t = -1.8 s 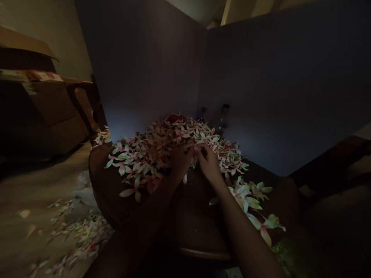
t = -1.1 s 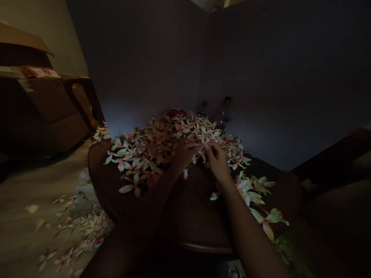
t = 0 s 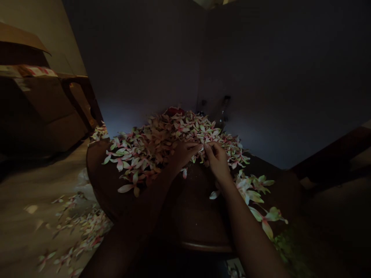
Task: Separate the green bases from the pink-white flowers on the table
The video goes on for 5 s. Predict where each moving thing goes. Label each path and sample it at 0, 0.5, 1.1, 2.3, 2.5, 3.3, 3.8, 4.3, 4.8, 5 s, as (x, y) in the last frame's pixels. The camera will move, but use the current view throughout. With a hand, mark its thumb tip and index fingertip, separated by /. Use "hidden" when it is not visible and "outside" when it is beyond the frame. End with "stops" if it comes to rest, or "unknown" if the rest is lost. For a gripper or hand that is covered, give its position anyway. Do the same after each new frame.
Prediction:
pink-white flower: hidden hidden hidden hidden hidden (168, 142) (199, 148) (200, 150) stops
left hand: (202, 145)/(202, 150) (202, 145)/(201, 151) (188, 137)/(189, 142) (173, 129)/(180, 138) (157, 125)/(167, 132) (151, 126)/(161, 132) (198, 141)/(200, 144) (196, 144)/(198, 147) (198, 143)/(198, 153) (200, 144)/(197, 154)
right hand: (206, 145)/(204, 150) (206, 145)/(205, 150) (201, 147)/(198, 151) (212, 155)/(211, 155) (189, 147)/(185, 145) (173, 146)/(171, 144) (207, 140)/(207, 141) (209, 143)/(204, 142) (212, 143)/(207, 149) (212, 144)/(206, 147)

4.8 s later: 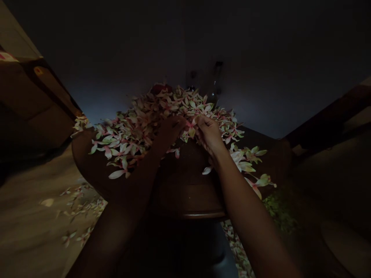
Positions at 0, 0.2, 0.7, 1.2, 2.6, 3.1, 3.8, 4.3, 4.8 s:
pink-white flower: hidden hidden hidden hidden hidden (192, 109) (192, 128) stops
left hand: (186, 119)/(188, 130) (188, 121)/(187, 131) (188, 121)/(187, 134) (187, 119)/(185, 132) (142, 107)/(141, 108) (185, 107)/(184, 110) (191, 125)/(190, 118) stops
right hand: (200, 116)/(196, 125) (199, 118)/(195, 123) (202, 115)/(195, 123) (197, 115)/(194, 125) (195, 115)/(188, 120) (205, 111)/(197, 110) (193, 121)/(194, 122) stops

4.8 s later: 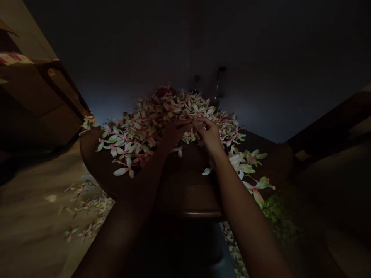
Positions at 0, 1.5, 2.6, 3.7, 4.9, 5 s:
left hand: (192, 126)/(193, 121) (188, 124)/(190, 123) (145, 142)/(145, 145) (143, 131)/(145, 131) (182, 112)/(187, 123) unknown
right hand: (194, 121)/(193, 123) (193, 122)/(191, 123) (205, 116)/(199, 122) (202, 117)/(197, 121) (200, 118)/(197, 123) (199, 120)/(196, 124)

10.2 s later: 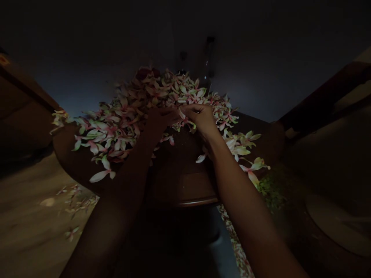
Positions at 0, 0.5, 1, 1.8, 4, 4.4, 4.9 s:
left hand: (181, 112)/(180, 113) (179, 112)/(179, 114) (178, 110)/(178, 114) (177, 110)/(177, 113) (160, 97)/(164, 111) (168, 101)/(170, 108) (173, 104)/(173, 107)
right hand: (181, 108)/(180, 109) (181, 109)/(180, 109) (178, 109)/(177, 110) (181, 112)/(178, 114) (241, 117)/(240, 120) (185, 113)/(186, 114) (175, 112)/(174, 109)

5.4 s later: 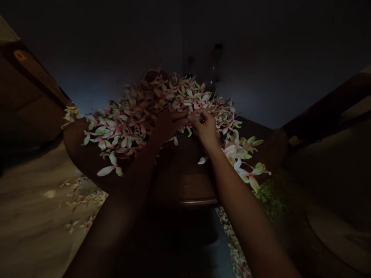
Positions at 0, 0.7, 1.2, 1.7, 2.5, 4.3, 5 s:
pink-white flower: (188, 124) (188, 123) (188, 124) (180, 120) hidden hidden hidden
left hand: (187, 120)/(189, 119) (186, 119)/(188, 116) (187, 117)/(187, 117) (163, 104)/(165, 110) (179, 108)/(182, 109) unknown
right hand: (187, 115)/(192, 115) (189, 115)/(191, 115) (190, 114)/(196, 112) (204, 107)/(212, 108) (205, 122)/(207, 124) (194, 111)/(191, 116) (230, 143)/(233, 143)

